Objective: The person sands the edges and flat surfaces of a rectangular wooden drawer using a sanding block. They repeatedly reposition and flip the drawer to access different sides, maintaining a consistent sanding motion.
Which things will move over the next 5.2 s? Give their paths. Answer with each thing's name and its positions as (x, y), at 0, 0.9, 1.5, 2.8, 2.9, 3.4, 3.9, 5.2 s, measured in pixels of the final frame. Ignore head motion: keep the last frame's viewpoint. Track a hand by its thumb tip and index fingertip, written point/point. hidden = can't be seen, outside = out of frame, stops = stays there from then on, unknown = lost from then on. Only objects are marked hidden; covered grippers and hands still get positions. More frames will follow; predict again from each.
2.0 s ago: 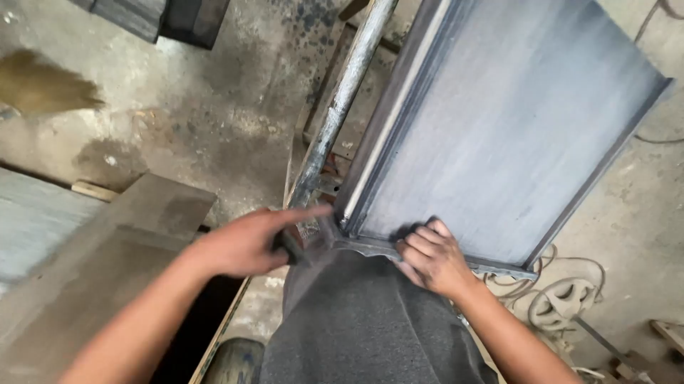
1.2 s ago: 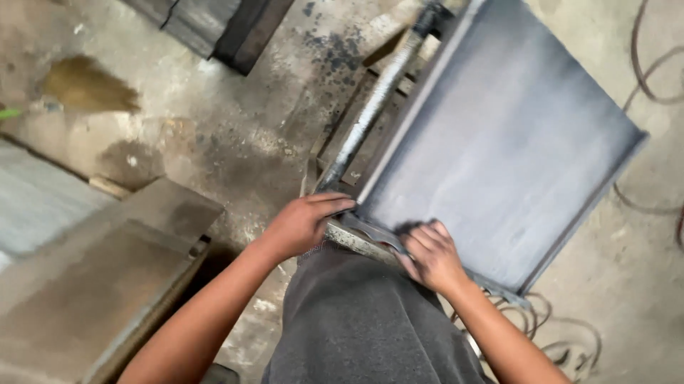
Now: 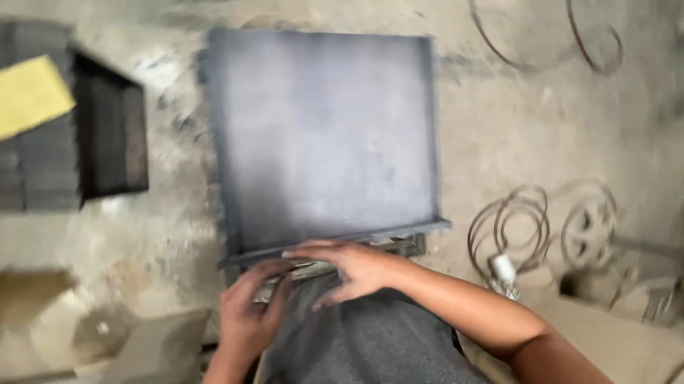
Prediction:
dark gray wooden drawer: (326, 144) (365, 141) (383, 150) (425, 136) (425, 138) (426, 139) (409, 133) (426, 128)
dark sanding block: (273, 286) (499, 205) (467, 197) (468, 216) (478, 220) (478, 219) (489, 210) (481, 220)
left hand: (287, 279)/(289, 269) (440, 231)/(436, 218) (453, 213)/(445, 219) (483, 213)/(470, 223) (484, 214)/(469, 225) (481, 215)/(470, 226) (475, 223)/(463, 225) (471, 230)/(466, 225)
right hand: (316, 308)/(286, 254) (496, 207)/(486, 202) (462, 201)/(454, 192) (475, 209)/(465, 207) (480, 215)/(472, 213) (484, 215)/(474, 211) (499, 234)/(487, 226) (472, 244)/(489, 210)

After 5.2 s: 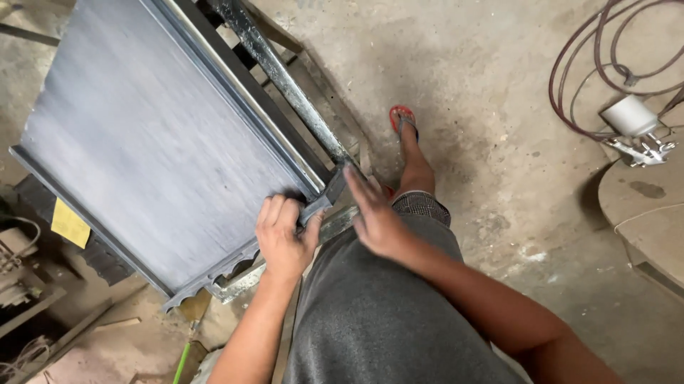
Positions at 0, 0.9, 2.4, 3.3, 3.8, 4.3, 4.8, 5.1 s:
dark gray wooden drawer: (166, 144) (166, 146) (139, 183) (164, 181) (158, 172) (138, 178) (143, 197) (150, 215)
dark sanding block: (351, 181) (349, 200) (483, 37) outside (28, 13) outside (225, 253) (243, 253)
left hand: (323, 211)/(302, 215) (322, 209)/(302, 213) (248, 250)/(232, 252) (233, 266)/(243, 262) (247, 248)/(240, 274) (244, 231)/(240, 250) (269, 216)/(260, 254) (278, 219)/(258, 258)
right hand: (359, 213)/(346, 170) (342, 241)/(326, 189) (474, 56)/(449, 32) (67, 30)/(41, 20) (52, 21)/(8, 30) outside (240, 261)/(227, 264) (257, 262)/(243, 260)

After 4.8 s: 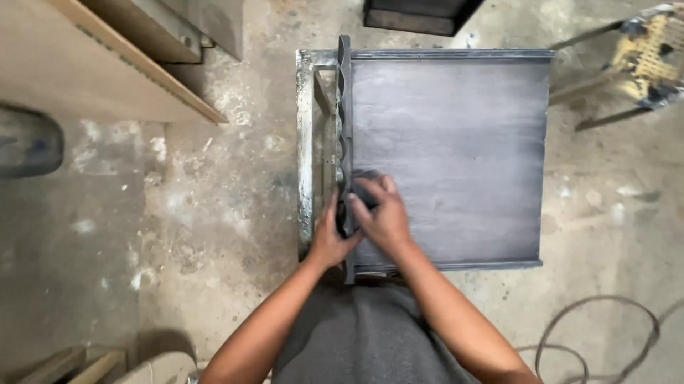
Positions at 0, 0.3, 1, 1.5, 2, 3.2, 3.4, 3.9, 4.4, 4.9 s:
dark gray wooden drawer: (444, 160) (419, 155) (401, 157) (400, 154) (396, 155) (438, 160) (449, 164) (520, 150) (514, 161) (504, 190)
dark sanding block: (366, 190) (351, 189) (351, 165) (351, 196) (353, 196) (601, 253) (580, 207) (656, 193) outside (645, 238)
left hand: (365, 232)/(337, 187) (357, 232)/(335, 183) (355, 239)/(334, 189) (354, 239)/(333, 188) (354, 237)/(331, 189) (351, 198)/(341, 178) (341, 150)/(344, 171) (362, 129)/(369, 148) (314, 94)/(377, 56) (388, 198)/(368, 139)
right hand: (352, 197)/(354, 180) (337, 194)/(344, 179) (340, 173)/(346, 156) (341, 203)/(346, 191) (343, 202)/(346, 194) (594, 234)/(592, 217) (575, 186)/(567, 169) (650, 172)/(626, 152) outside (640, 224)/(619, 191)

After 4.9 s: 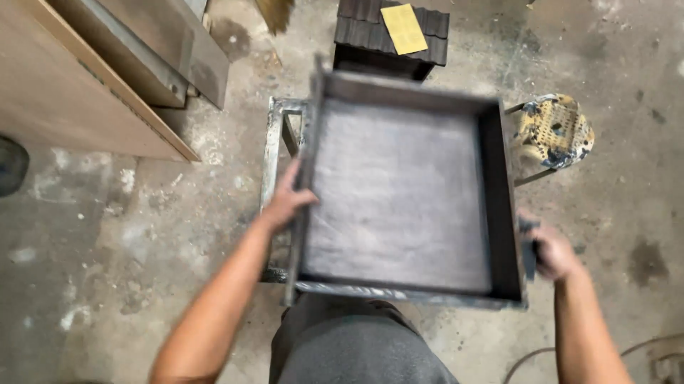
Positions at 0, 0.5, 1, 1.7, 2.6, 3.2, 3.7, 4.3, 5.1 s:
dark gray wooden drawer: (404, 194) (386, 199) (359, 179) (362, 185) (366, 175) (360, 181) (353, 181) (348, 181) (346, 187)
dark sanding block: (529, 251) (488, 252) (461, 233) (457, 235) (346, 238) (291, 263) (289, 267) (390, 268) (281, 268)
left hand: (316, 199)/(304, 154) (322, 221)/(305, 175) (294, 204)/(287, 161) (293, 203)/(286, 158) (341, 243)/(346, 233) (302, 193)/(275, 169) (297, 198)/(275, 171) (291, 193)/(273, 170) (288, 194)/(273, 169)
right hand: (523, 239)/(508, 213) (484, 241)/(481, 224) (450, 219)/(450, 205) (456, 210)/(454, 201) (355, 242)/(350, 218) (300, 275)/(297, 273) (281, 283)/(282, 272) (388, 277)/(383, 260) (261, 289)/(270, 275)

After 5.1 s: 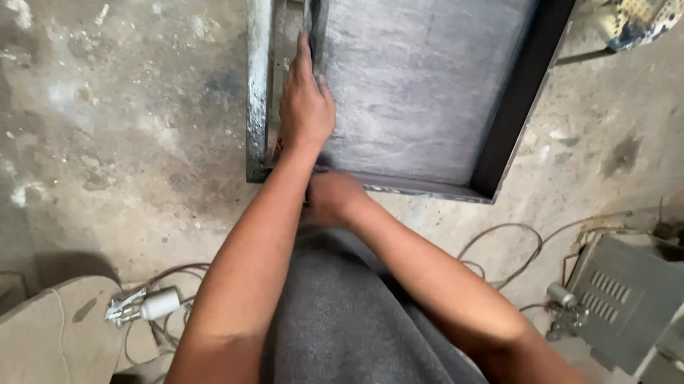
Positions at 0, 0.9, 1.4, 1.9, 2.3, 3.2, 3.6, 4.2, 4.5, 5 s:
dark gray wooden drawer: (417, 75) (423, 56) (420, 60) (414, 61) (420, 74) (439, 81) (445, 74) (468, 78) (461, 76) (454, 87)
dark sanding block: (312, 187) (311, 172) (460, 192) (426, 187) (318, 185) (430, 191) (494, 209) (501, 202) (489, 199) (473, 205)
left hand: (321, 77)/(300, 30) (322, 78)/(307, 45) (330, 82)/(314, 32) (327, 81)/(312, 32) (334, 90)/(316, 38) (418, 201)/(430, 179) (500, 233)/(485, 202) (513, 236)/(492, 199) (499, 233)/(482, 189) (479, 232)/(469, 203)
right hand: (291, 215)/(296, 193) (292, 206)/(300, 189) (458, 214)/(447, 182) (427, 212)/(414, 190) (322, 217)/(326, 222) (538, 79)/(581, 49) (504, 83)/(551, 56) (513, 89)/(554, 57) (512, 89)/(550, 60) (513, 92)/(549, 63)

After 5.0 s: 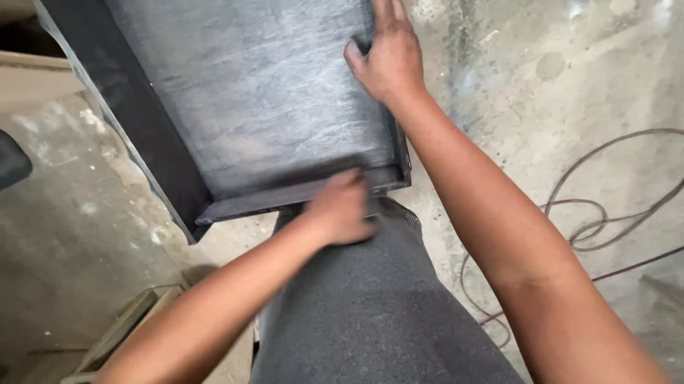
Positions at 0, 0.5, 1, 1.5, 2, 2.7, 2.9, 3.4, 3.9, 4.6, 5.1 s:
dark gray wooden drawer: (256, 85) (250, 77) (252, 79) (256, 89) (283, 87) (286, 102) (287, 104) (285, 103) (281, 82) (288, 84) (271, 111)
dark sanding block: (368, 194) (399, 188) (320, 204) (350, 181) (285, 206) (306, 211) (279, 220) (303, 214) (241, 228) (302, 216) (407, 210)
left hand: (372, 227)/(368, 191) (415, 223)/(399, 180) (333, 236)/(330, 181) (368, 225)/(377, 182) (312, 230)/(290, 202) (321, 238)/(291, 204) (296, 249)/(258, 214) (311, 248)/(284, 203) (258, 236)/(224, 227) (317, 229)/(291, 203) (412, 226)/(408, 193)
right hand: (353, 41)/outside (353, 39)/outside (350, 41)/outside (354, 39)/outside (365, 31)/outside (360, 37)/outside (356, 43)/outside (356, 41)/outside (355, 44)/outside (362, 34)/outside (356, 44)/outside

